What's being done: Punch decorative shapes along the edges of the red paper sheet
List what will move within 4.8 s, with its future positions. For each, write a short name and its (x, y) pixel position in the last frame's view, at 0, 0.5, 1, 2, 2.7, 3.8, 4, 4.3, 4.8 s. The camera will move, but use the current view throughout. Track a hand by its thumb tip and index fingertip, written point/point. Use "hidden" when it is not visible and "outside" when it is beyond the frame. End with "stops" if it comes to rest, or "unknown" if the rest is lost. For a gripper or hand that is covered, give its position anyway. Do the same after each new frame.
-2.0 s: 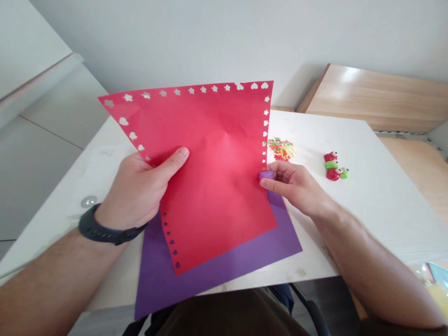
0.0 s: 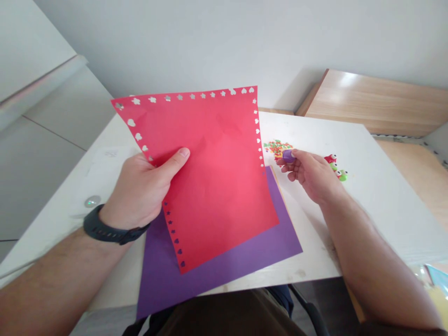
purple craft punch: (289, 156) (292, 156) (295, 154) (294, 162) (295, 157) (275, 170) (274, 172) (272, 173) (269, 177)
right hand: (290, 151)/(283, 158) (294, 150)/(287, 158) (290, 152)/(289, 151) (294, 155)/(293, 165) (296, 149)/(292, 160) (275, 172)/(269, 167) (273, 175)/(266, 170) (272, 176)/(265, 172) (267, 182)/(262, 178)

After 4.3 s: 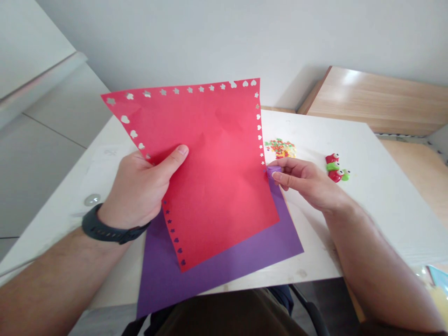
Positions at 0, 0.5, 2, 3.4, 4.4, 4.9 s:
purple craft punch: (274, 172) (270, 177) (268, 179) (269, 174) (278, 157) (282, 155)
right hand: (274, 175)/(267, 171) (268, 182)/(263, 177) (264, 184)/(260, 180) (264, 179)/(261, 175) (281, 154)/(276, 158) (284, 151)/(281, 153)

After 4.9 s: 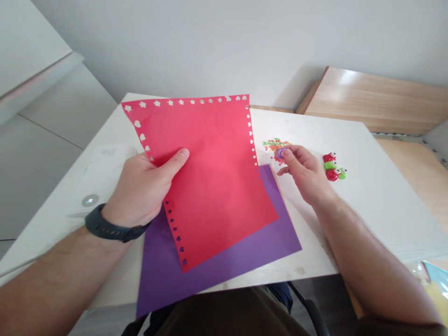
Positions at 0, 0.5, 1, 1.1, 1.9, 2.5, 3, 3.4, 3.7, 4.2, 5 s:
red paper sheet: (209, 175) (210, 175) (219, 189) (220, 190) (226, 214) (225, 210) stops
purple craft punch: (280, 154) (285, 154) (285, 159) (286, 161) (292, 168) (292, 172) (289, 171) (289, 169) (291, 168) (290, 169) (292, 166)
left hand: (191, 150)/(187, 138) (192, 151)/(188, 137) (198, 156)/(199, 150) (198, 156)/(199, 151) (210, 170)/(211, 177) (208, 169)/(209, 171) (207, 166)/(208, 168) (207, 166)/(208, 166) (208, 165)/(207, 166) (209, 165)/(209, 169) (209, 167)/(209, 173)
right hand: (282, 150)/(279, 153) (281, 151)/(280, 151) (279, 160)/(286, 154) (280, 162)/(287, 157) (282, 166)/(284, 168) (282, 173)/(284, 168) (285, 167)/(284, 164) (285, 163)/(285, 162) (290, 158)/(291, 162) (288, 168)/(288, 164) (291, 163)/(292, 162)

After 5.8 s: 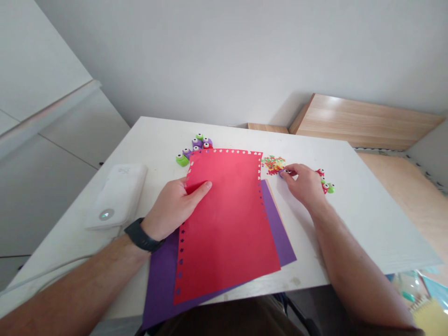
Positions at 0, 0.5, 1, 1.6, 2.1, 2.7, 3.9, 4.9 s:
red paper sheet: (225, 221) (226, 219) (226, 219) (225, 220) (226, 219) (226, 221) (225, 221) (232, 230)
purple craft punch: (283, 174) (277, 172) (277, 170) (286, 169) (288, 168) (288, 165) (309, 172) (310, 173)
right hand: (283, 174)/(283, 171) (276, 171)/(276, 169) (277, 169)/(276, 167) (288, 168)/(287, 166) (290, 168)/(289, 165) (291, 166)/(288, 162) (314, 171)/(311, 168) (229, 156)/(229, 151)

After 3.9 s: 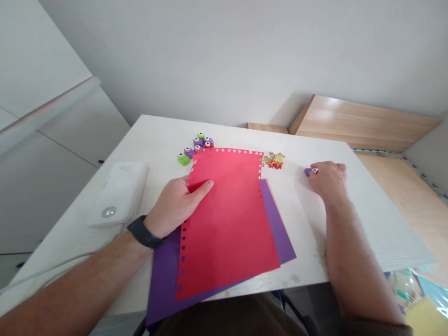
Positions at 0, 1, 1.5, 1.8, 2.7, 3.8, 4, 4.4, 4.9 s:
red paper sheet: (226, 219) (232, 228) (231, 232) (231, 231) (226, 207) (220, 193) (219, 191) (220, 190) (220, 188)
purple craft punch: (209, 142) (209, 142) (212, 145) (212, 146) (270, 185) (271, 185) (270, 187) (269, 191) (269, 193)
left hand: (215, 182)/(213, 186) (214, 187)/(216, 191) (214, 188)/(216, 194) (213, 189)/(217, 192) (208, 176)/(208, 171) (201, 170)/(202, 161) (200, 170)/(201, 162) (199, 169)/(199, 160) (199, 169)/(198, 157)
right hand: (313, 171)/(311, 168) (230, 155)/(230, 150) (210, 156)/(212, 151) (209, 156)/(211, 152) (271, 183)/(266, 179) (269, 192)/(266, 182) (269, 192)/(264, 183) (269, 196)/(264, 186) (268, 200)/(265, 191)

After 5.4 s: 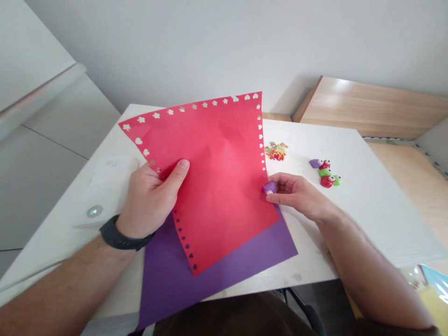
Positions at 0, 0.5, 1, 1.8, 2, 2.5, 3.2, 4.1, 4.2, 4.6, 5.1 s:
purple craft punch: (270, 189) (269, 188) (269, 189) (269, 189) (269, 189) (269, 187) (270, 185) (282, 170) stops
right hand: (266, 198)/(265, 188) (266, 197)/(265, 188) (266, 197)/(265, 188) (264, 197)/(264, 189) (264, 196)/(264, 189) (264, 195)/(263, 187) (264, 191)/(265, 185) (284, 166)/(278, 170) (281, 170)/(277, 170) (278, 177)/(277, 170) (279, 175)/(280, 168)

